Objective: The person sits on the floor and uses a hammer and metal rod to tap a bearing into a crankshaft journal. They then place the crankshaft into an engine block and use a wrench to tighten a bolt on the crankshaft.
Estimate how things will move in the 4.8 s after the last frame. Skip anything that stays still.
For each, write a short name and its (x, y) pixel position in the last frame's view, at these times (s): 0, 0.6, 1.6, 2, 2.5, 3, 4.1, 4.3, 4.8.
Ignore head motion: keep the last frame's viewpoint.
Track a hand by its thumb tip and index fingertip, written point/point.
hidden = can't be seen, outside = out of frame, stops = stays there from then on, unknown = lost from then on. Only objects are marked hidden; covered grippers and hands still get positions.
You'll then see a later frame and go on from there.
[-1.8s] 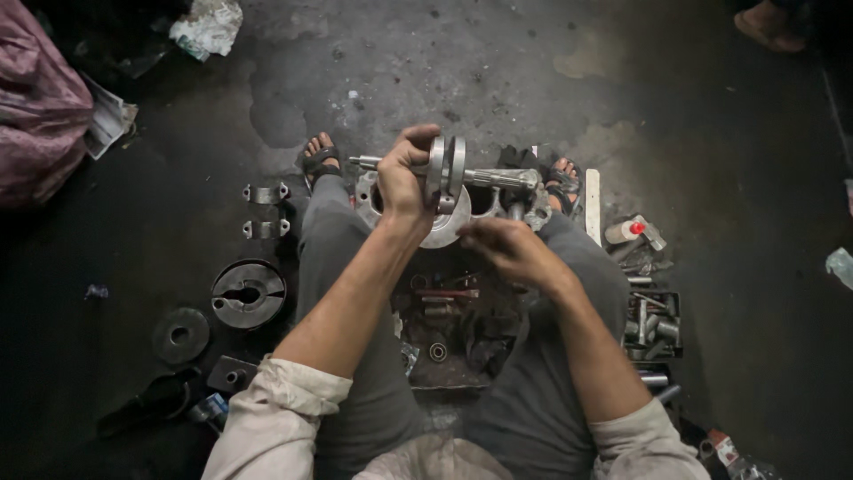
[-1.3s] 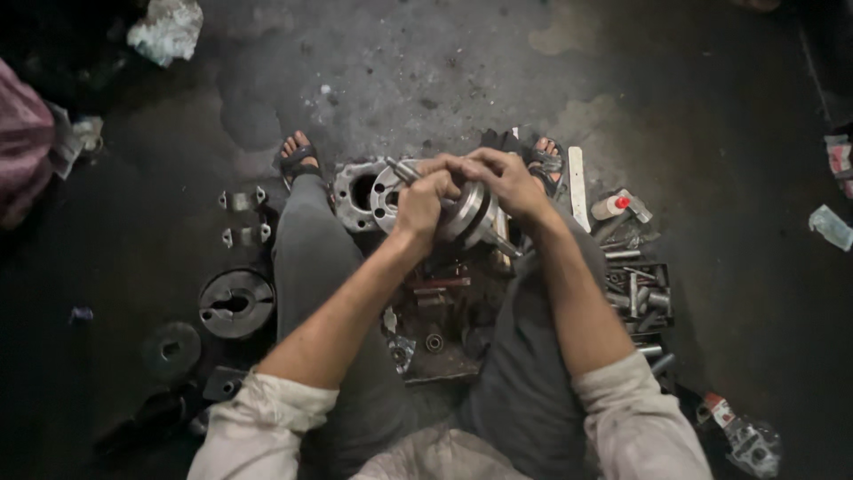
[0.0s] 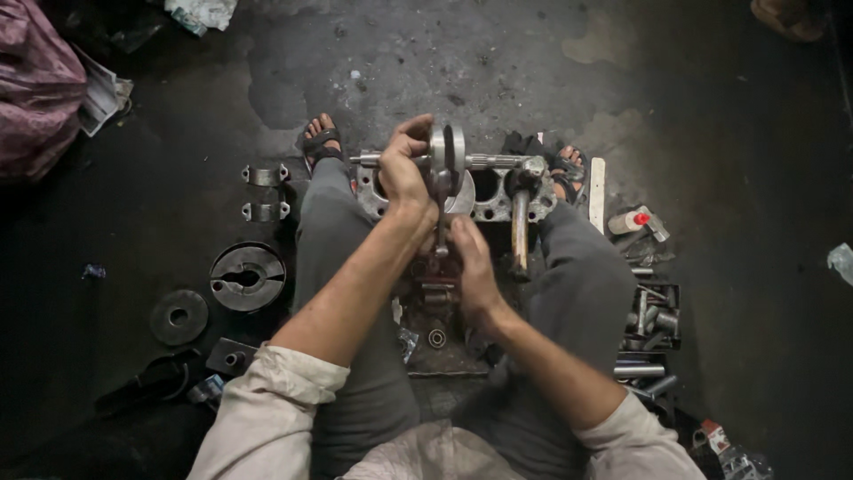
steel crankshaft with connecting rod: (448, 160) (490, 218) (437, 154) (479, 172) (459, 159) (429, 151) (440, 150) (439, 156) (440, 164)
engine valve: hidden hidden hidden hidden hidden outside (571, 199) (563, 248) (566, 289)
left hand: (421, 146)/(430, 117) (472, 191)/(496, 177) (414, 134)/(420, 104) (467, 150)/(492, 137) (431, 137)/(444, 115) (406, 134)/(409, 105) (417, 133)/(423, 108) (417, 135)/(424, 109) (417, 147)/(424, 119)
right hand: (448, 227)/(439, 226) (496, 162)/(486, 159) (435, 216)/(431, 210) (476, 205)/(486, 192) (452, 212)/(467, 207) (460, 211)/(459, 206) (691, 195)/(671, 190) (616, 298)/(629, 288) (569, 313)/(614, 310)

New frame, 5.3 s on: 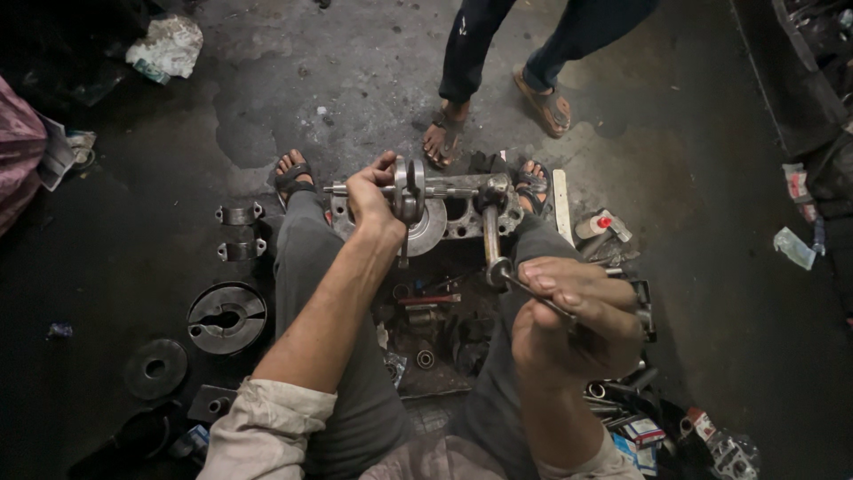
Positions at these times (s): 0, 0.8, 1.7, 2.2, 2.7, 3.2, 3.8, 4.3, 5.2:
engine valve: (530, 292) (525, 272) (540, 296) (528, 271) (528, 270) (530, 273) (549, 287) (526, 269) (537, 230)
right hand: (538, 311)/(566, 301) (558, 302)/(575, 302) (536, 324)/(577, 309) (550, 292)/(581, 295) (560, 274)/(585, 291) (559, 291)/(584, 294) (550, 301)/(582, 295) (551, 282)/(577, 296) (569, 223)/(583, 207)

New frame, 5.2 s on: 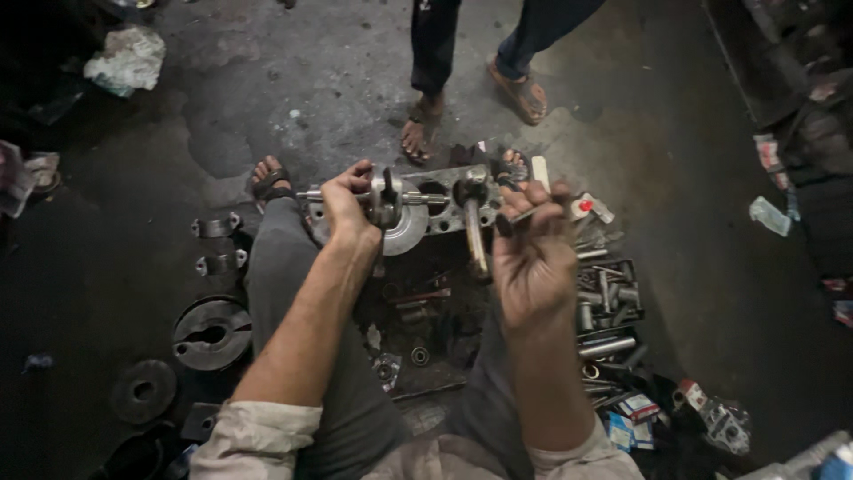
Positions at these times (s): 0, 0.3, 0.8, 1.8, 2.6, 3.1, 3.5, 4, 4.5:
engine valve: (517, 219) (532, 205) (526, 201) (499, 222) (495, 219) (506, 224) (508, 228) (510, 230) (514, 219)
right hand: (546, 210)/(559, 193) (544, 210)/(545, 202) (543, 203)/(529, 198) (522, 214)/(512, 182) (511, 219)/(509, 185) (497, 227)/(527, 200) (486, 235)/(525, 203) (485, 235)/(523, 202) (496, 233)/(516, 207)

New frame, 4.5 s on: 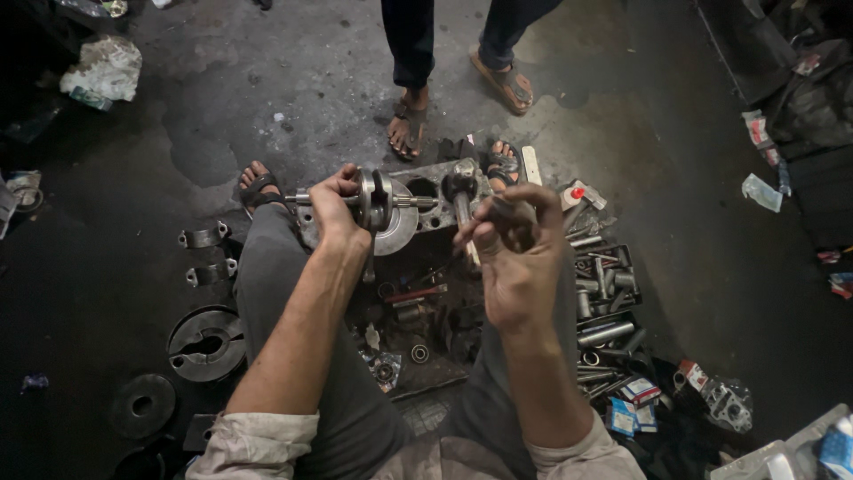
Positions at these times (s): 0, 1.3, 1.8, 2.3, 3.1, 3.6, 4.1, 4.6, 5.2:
steel crankshaft with connecting rod: (376, 200) (373, 192) (336, 152) (333, 176) (356, 174) (374, 177) (383, 182) (391, 179) (398, 193)
engine valve: (501, 212) (543, 86) outside hidden hidden hidden hidden hidden hidden
left hand: (349, 185)/(353, 163) (345, 177)/(348, 162) (297, 156)/(310, 107) (285, 161)/(311, 106) (324, 166)/(332, 129) (351, 166)/(358, 133) (364, 168)/(379, 139) (358, 169)/(371, 140) (366, 180)/(382, 150)
right hand: (483, 227)/(503, 200) (545, 99)/(552, 78) outside outside (370, 226)/(368, 214) (390, 187)/(383, 165) (404, 191)/(381, 158) (424, 256)/(416, 246) (394, 209)/(400, 195)

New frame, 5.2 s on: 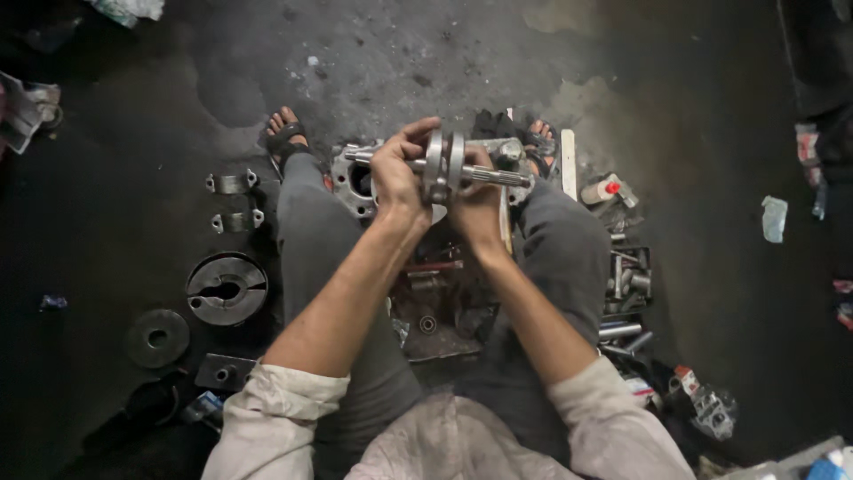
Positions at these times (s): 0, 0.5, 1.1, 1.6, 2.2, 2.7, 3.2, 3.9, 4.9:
steel crankshaft with connecting rod: (444, 168) (447, 169) (452, 169) (452, 167) (454, 171) (451, 170) (463, 180) (397, 150) (413, 185)
left hand: (414, 150)/(434, 120) (413, 150)/(435, 120) (422, 153)/(441, 123) (424, 152)/(444, 122) (426, 157)/(446, 127) (424, 150)/(445, 119) (439, 153)/(466, 133) (380, 122)/(395, 101) (415, 168)/(420, 160)
right hand: (436, 184)/(445, 170) (489, 253)/(501, 228) (452, 216)/(465, 207) (591, 290)/(581, 288) (444, 204)/(449, 191) (510, 217)/(516, 215) (471, 153)/(469, 129) (455, 196)/(452, 181) (470, 205)/(464, 191)

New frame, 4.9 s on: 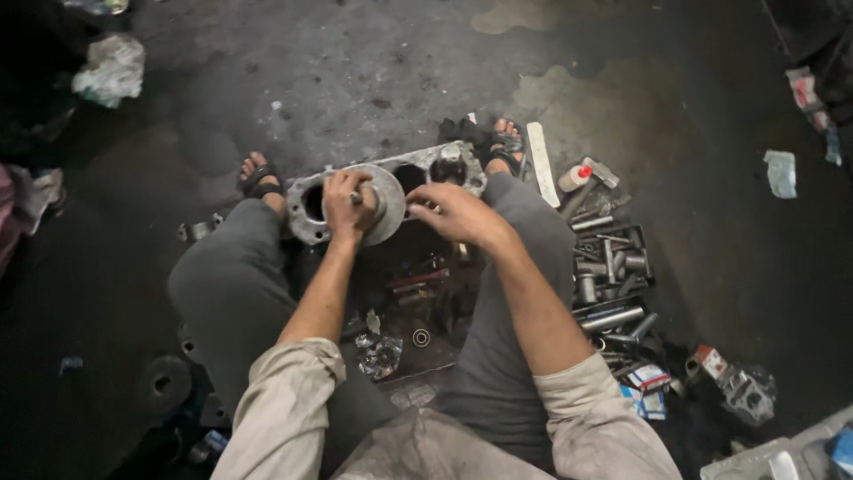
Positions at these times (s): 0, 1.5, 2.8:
steel crankshaft with connecting rod: (371, 203) (359, 185) (359, 185)
small blue and white box: (841, 451) outside (404, 164)
left hand: (365, 186)/(369, 178) (321, 153)/(331, 137) (385, 139)/(395, 136)
right hand: (413, 213)/(407, 200) (830, 356)/outside (387, 176)/(414, 124)

